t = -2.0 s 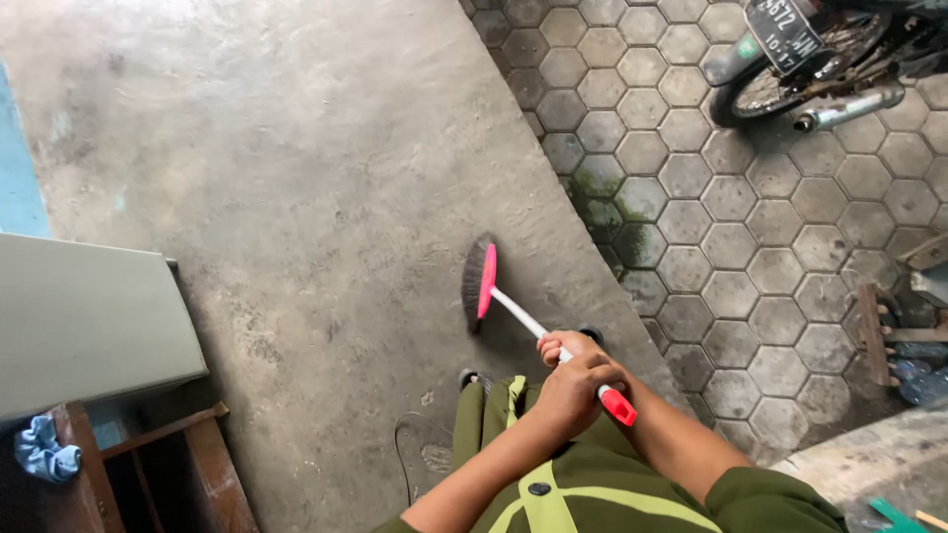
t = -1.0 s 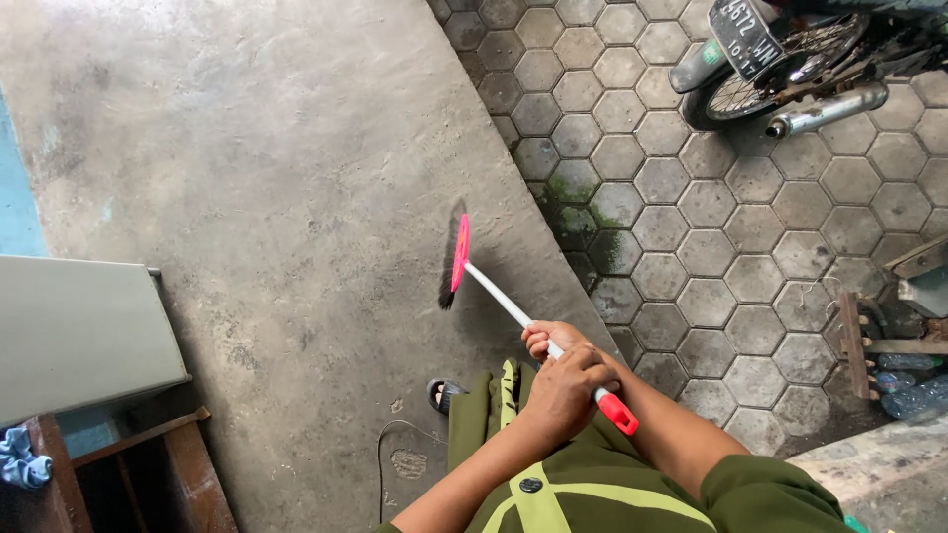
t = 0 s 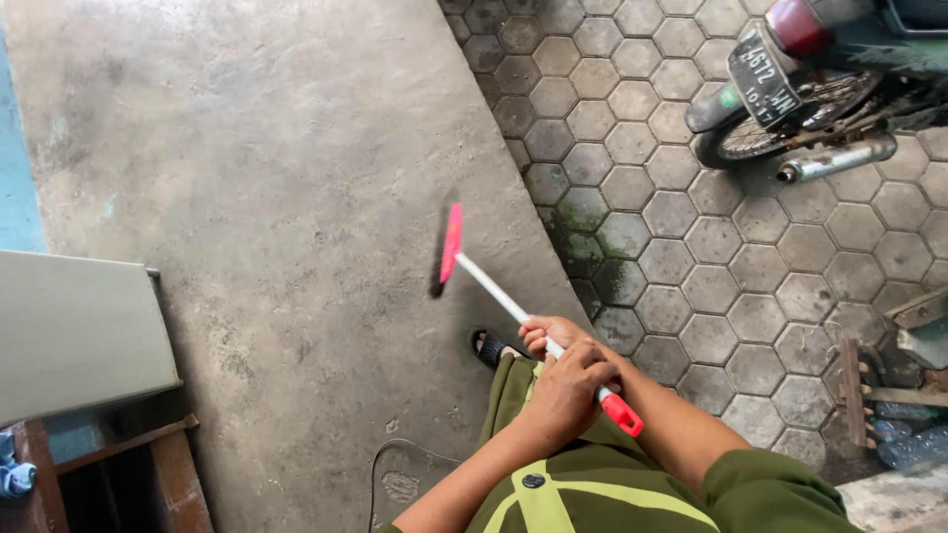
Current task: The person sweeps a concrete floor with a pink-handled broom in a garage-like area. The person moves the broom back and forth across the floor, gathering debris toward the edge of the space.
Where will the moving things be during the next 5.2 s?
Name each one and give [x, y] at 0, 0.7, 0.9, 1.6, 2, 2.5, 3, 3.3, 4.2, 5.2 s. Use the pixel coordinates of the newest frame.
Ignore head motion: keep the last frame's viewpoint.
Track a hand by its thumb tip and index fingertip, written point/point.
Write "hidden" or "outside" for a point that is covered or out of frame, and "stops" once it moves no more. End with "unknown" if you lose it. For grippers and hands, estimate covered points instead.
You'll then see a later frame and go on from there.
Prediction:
pink broom with white handle: [502, 298] [525, 281] [504, 268] [444, 285] [471, 228] [426, 264] [464, 218] [406, 239] [400, 250] [357, 289]
left hand: [616, 387]/[614, 377] [582, 361]/[593, 360] [566, 365]/[569, 352] [505, 326]/[515, 326] [511, 317]/[514, 318] [531, 305]/[529, 302] [519, 290]/[525, 289] [496, 295]/[497, 293] [476, 307]/[479, 296] [442, 307]/[443, 300]
right hand: [523, 329]/[523, 328] [534, 308]/[535, 312] [519, 300]/[526, 301] [471, 305]/[483, 303] [486, 274]/[492, 266] [478, 269]/[484, 277] [485, 256]/[486, 261] [446, 273]/[452, 275] [440, 285]/[441, 282] [416, 296]/[413, 286]

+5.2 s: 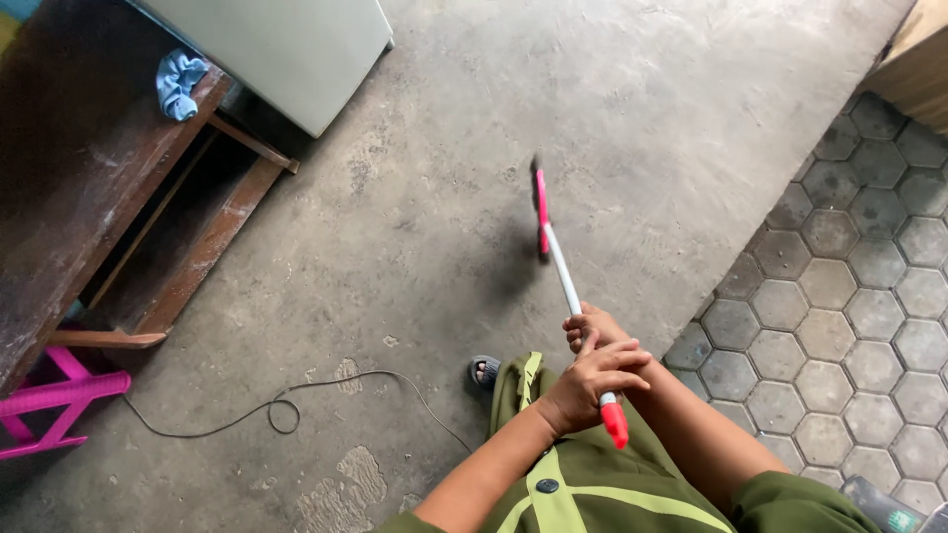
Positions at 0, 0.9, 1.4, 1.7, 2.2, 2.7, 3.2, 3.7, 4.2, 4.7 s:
pink broom with white handle: [564, 277] [509, 304] [464, 289] [450, 298] [495, 219] [450, 248] [470, 253] [443, 258] [473, 277] [472, 243]
left hand: [632, 388]/[644, 388] [599, 378]/[613, 372] [567, 377]/[589, 369] [544, 351]/[568, 330] [569, 306]/[585, 298] [568, 312]/[586, 298] [558, 317]/[584, 297] [548, 325]/[567, 312] [563, 341]/[583, 324] [559, 341]/[572, 329]
right hand: [572, 320]/[580, 314] [536, 325]/[540, 327] [496, 322]/[501, 317] [484, 300]/[494, 308] [515, 261]/[521, 254] [487, 276]/[494, 282] [496, 280]/[504, 284] [476, 284]/[482, 296] [505, 298]/[504, 299] [492, 278]/[503, 283]

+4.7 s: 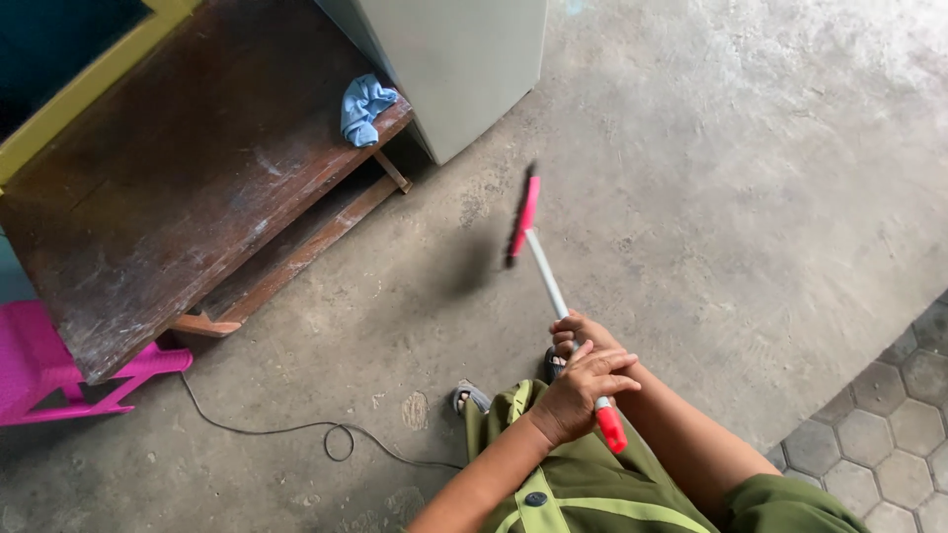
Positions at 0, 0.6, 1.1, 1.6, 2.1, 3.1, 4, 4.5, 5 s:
pink broom with white handle: [550, 281] [483, 303] [562, 273] [497, 325] [547, 301] [552, 325] [504, 351] [514, 324] [553, 336]
left hand: [619, 395]/[635, 387] [565, 368]/[586, 352] [609, 362]/[630, 344] [597, 371]/[610, 347] [615, 373]/[633, 358] [631, 424]/[620, 429] [568, 443]/[594, 435] [570, 438]/[588, 430] [594, 440]/[614, 440]
right hand: [553, 317]/[563, 326] [509, 326]/[508, 325] [562, 307]/[562, 311] [542, 326]/[551, 332] [564, 317]/[569, 333] [560, 351]/[558, 351] [522, 368]/[530, 373] [523, 351]/[522, 355] [554, 360]/[552, 361]

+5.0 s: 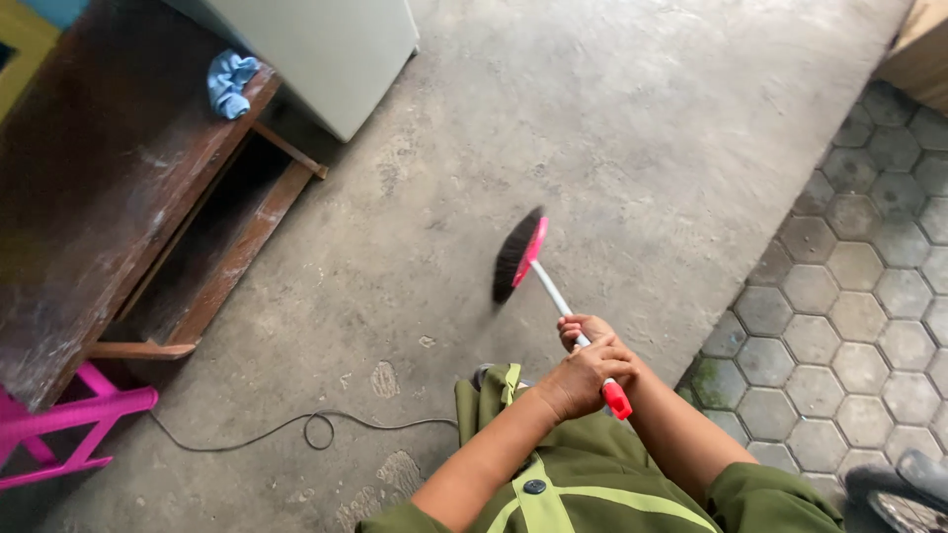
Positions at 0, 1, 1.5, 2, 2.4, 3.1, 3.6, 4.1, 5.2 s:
pink broom with white handle: [555, 295] [611, 325] [624, 314] [637, 341] [662, 332] [674, 347] [605, 293] [595, 289] [599, 265]
left hand: [620, 382]/[639, 376] [653, 425]/[676, 425] [660, 440]/[685, 435] [668, 446]/[704, 446] [673, 450]/[704, 451] [673, 445]/[704, 449] [660, 415]/[677, 415] [648, 384]/[658, 382] [632, 361]/[652, 362]
right hand: [561, 318]/[561, 319] [605, 349]/[606, 352] [613, 347]/[614, 349] [622, 363]/[622, 367] [634, 359]/[634, 363] [641, 365]/[639, 371] [596, 328]/[598, 331] [585, 316]/[584, 319] [589, 294]/[590, 297]

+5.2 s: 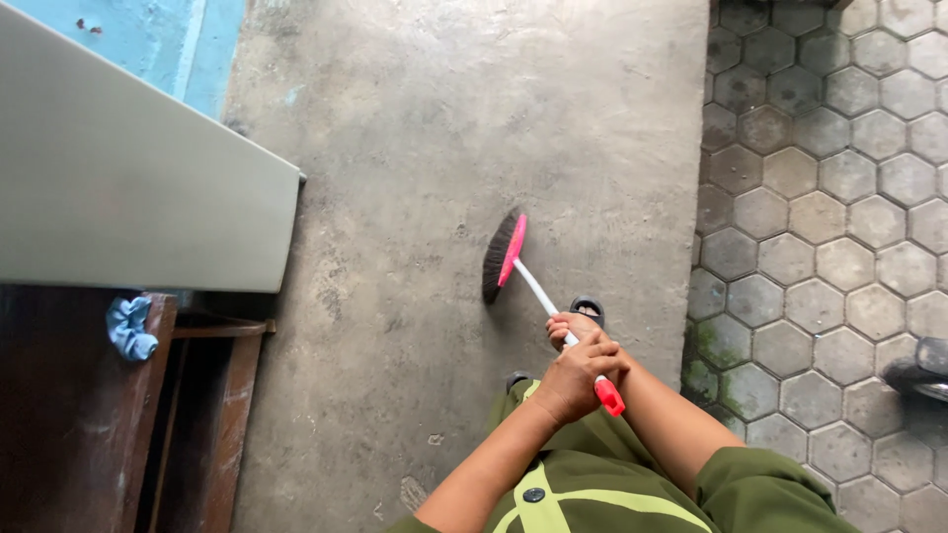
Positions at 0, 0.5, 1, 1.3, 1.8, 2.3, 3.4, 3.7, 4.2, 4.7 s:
pink broom with white handle: [539, 293] [578, 266] [558, 265] [611, 242] [579, 221] [637, 222] [639, 271] [635, 274] [614, 321] [672, 276]
left hand: [612, 376]/[628, 370] [622, 379]/[645, 368] [635, 345]/[647, 336] [640, 341]/[664, 334] [654, 327]/[673, 318] [680, 326]/[703, 320] [678, 380]/[703, 376] [714, 389]/[725, 386] [714, 414]/[738, 399] [717, 396]/[740, 393]
right hand: [549, 317]/[551, 320] [577, 297]/[577, 303] [564, 289]/[564, 292] [602, 275]/[602, 281] [584, 263]/[584, 266] [627, 258]/[625, 261] [627, 303]/[627, 308] [628, 309]/[629, 312] [621, 334]/[622, 338] [650, 309]/[650, 315]

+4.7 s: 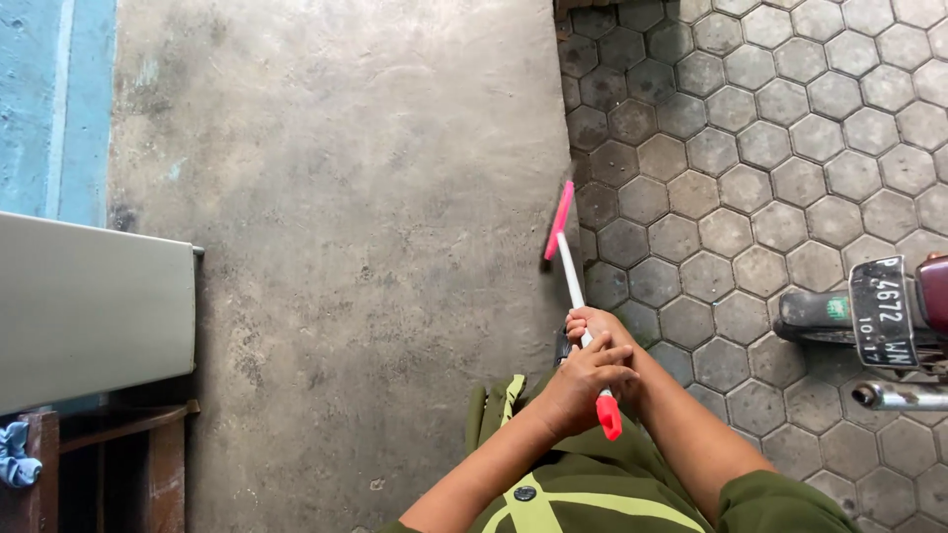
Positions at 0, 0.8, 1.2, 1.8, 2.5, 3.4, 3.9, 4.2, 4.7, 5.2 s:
pink broom with white handle: [572, 278] [569, 280] [546, 262] [572, 232] [479, 231] [512, 123] [555, 90] [570, 53] [524, 60] [591, 28]
left hand: [620, 389]/[637, 382] [633, 366]/[647, 356] [631, 350]/[644, 339] [639, 309]/[657, 294] [587, 279]/[593, 275] [606, 191]/[618, 173] [625, 149]/[642, 138] [616, 125]/[636, 111] [604, 100]/[611, 91] [616, 98]/[636, 74]
right hand: [569, 311]/[569, 316] [573, 302]/[580, 310] [558, 292]/[560, 296] [578, 260]/[578, 263] [504, 255]/[505, 257] [531, 169]/[533, 172] [564, 136]/[565, 138] [568, 113]/[568, 115] [536, 104]/[534, 106] [580, 88]/[579, 91]

